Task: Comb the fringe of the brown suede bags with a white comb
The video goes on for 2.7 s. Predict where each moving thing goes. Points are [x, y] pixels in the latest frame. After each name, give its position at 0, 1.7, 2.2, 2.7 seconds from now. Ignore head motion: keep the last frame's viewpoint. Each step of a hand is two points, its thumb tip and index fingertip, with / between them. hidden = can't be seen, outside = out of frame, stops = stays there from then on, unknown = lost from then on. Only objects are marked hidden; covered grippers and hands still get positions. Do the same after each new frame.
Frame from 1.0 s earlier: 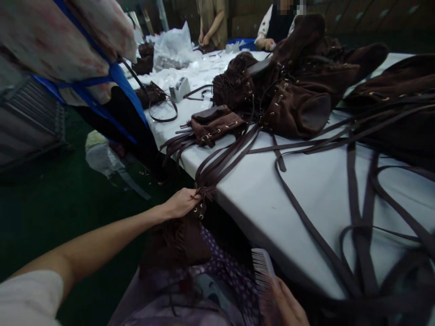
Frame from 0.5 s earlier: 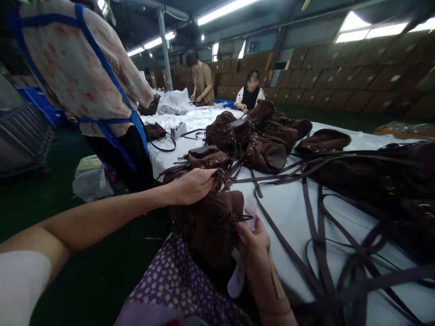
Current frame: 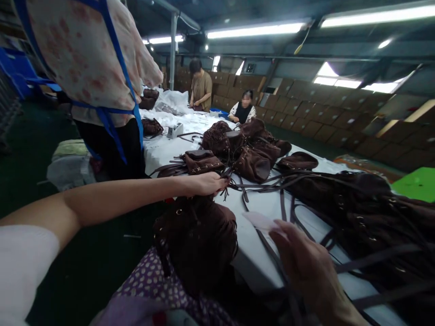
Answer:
white comb: [266, 225] [263, 273] [218, 284] [304, 281]
brown suede fringed bag: [197, 243] [208, 245] [222, 226] [233, 201]
left hand: [235, 178]/[218, 192] [227, 198]/[227, 201] [241, 180]/[239, 183] [239, 163]/[236, 167]
right hand: [271, 232]/[267, 225] [267, 273]/[274, 286] [220, 279]/[230, 283] [324, 276]/[315, 281]

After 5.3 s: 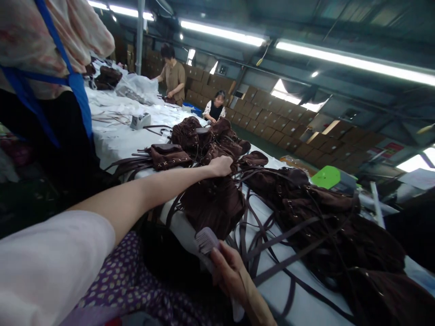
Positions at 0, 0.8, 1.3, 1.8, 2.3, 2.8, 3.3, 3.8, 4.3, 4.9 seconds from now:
white comb: [212, 251] [239, 230] [220, 254] [217, 237] [214, 225] [292, 261] [192, 261] [208, 226] [206, 230] [252, 226]
brown suede fringed bag: [213, 204] [209, 211] [209, 211] [209, 211] [204, 216] [217, 211] [212, 214] [209, 217] [210, 214] [219, 194]
left hand: [233, 166]/[230, 162] [232, 225]/[232, 223] [227, 220]/[224, 218] [215, 213]/[219, 212] [216, 202]/[213, 189] [232, 188]/[230, 184] [240, 186]/[238, 183] [224, 192]/[227, 185] [203, 202]/[198, 210] [244, 186]/[242, 183]
right hand: [211, 249]/[207, 254] [240, 221]/[234, 230] [221, 258]/[213, 258] unknown

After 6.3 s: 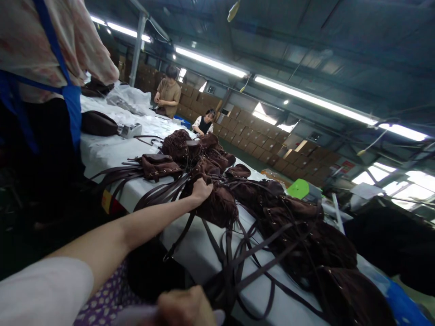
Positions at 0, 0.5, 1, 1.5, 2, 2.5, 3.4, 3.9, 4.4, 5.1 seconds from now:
white comb: [146, 317] [182, 300] [215, 284] [254, 191] [212, 235] [227, 229] [211, 240] [211, 243] [214, 230] [263, 255]
brown suede fringed bag: [216, 205] [231, 201] [221, 186] [238, 191] [217, 200] [202, 221] [198, 225] [197, 231] [207, 222] [207, 204]
left hand: [217, 188]/[218, 185] [235, 182]/[233, 180] [226, 164]/[224, 166] [234, 162]/[236, 163] [212, 175]/[213, 173] [219, 211]/[218, 213] [204, 216]/[203, 216] [213, 231]/[214, 221] [230, 196]/[225, 195] [231, 187]/[220, 180]
right hand: [172, 294]/[183, 301] [215, 222]/[220, 226] [212, 260]/[218, 273] [250, 199]/[257, 208] [213, 231]/[210, 245] [230, 212]/[224, 224] [213, 239]/[213, 247] [215, 247]/[214, 253] [219, 241]/[217, 243] [264, 244]/[260, 248]

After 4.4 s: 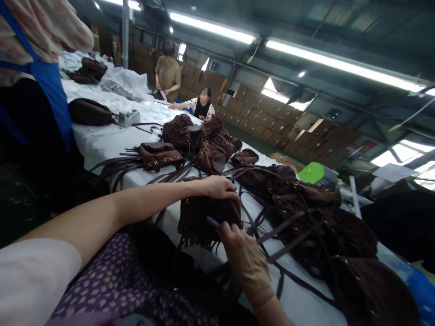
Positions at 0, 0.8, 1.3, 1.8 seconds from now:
white comb: [216, 224] [273, 254] [252, 220] [234, 216]
brown suede fringed bag: [209, 214] [206, 196] [206, 205] [203, 205]
left hand: [234, 185]/[229, 184] [235, 176]/[222, 169] [238, 177]/[226, 173] [231, 173]/[219, 173]
right hand: [222, 235]/[220, 237] [275, 242]/[269, 245] [257, 222]/[262, 207] [232, 227]/[234, 214]

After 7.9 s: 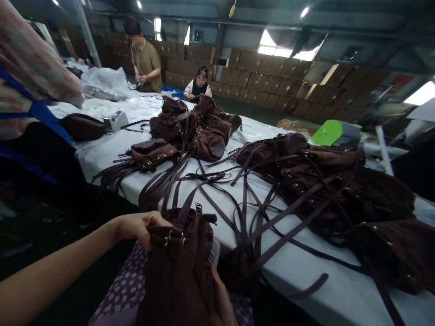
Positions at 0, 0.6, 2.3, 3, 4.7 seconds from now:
white comb: hidden [186, 275] [160, 283] [165, 286] [169, 244]
brown suede fringed bag: [179, 270] [132, 311] [132, 323] [136, 317] [136, 308]
left hand: [148, 247]/[167, 242] [109, 269]/[130, 259] [120, 295]/[123, 295] [139, 280]/[140, 284] [126, 259]/[132, 276]

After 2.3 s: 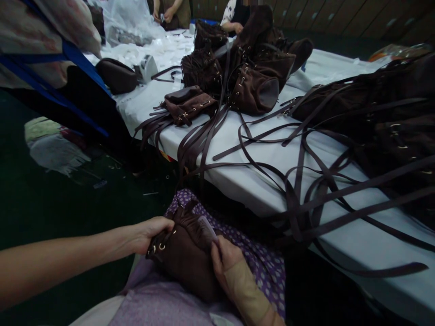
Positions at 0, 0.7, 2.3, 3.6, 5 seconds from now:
white comb: [208, 232] [211, 234] [214, 200] [206, 220] [209, 224]
brown suede fringed bag: [187, 255] [189, 252] [190, 245] [180, 252] [183, 234]
left hand: [175, 233]/[177, 233] [189, 225]/[190, 228] [176, 206]/[183, 220] [189, 219]/[186, 236] [180, 209]/[170, 191]
right hand: [218, 244]/[213, 252] [217, 245]/[211, 246] [229, 212]/[218, 197] [222, 233]/[211, 220] [215, 235]/[209, 232]

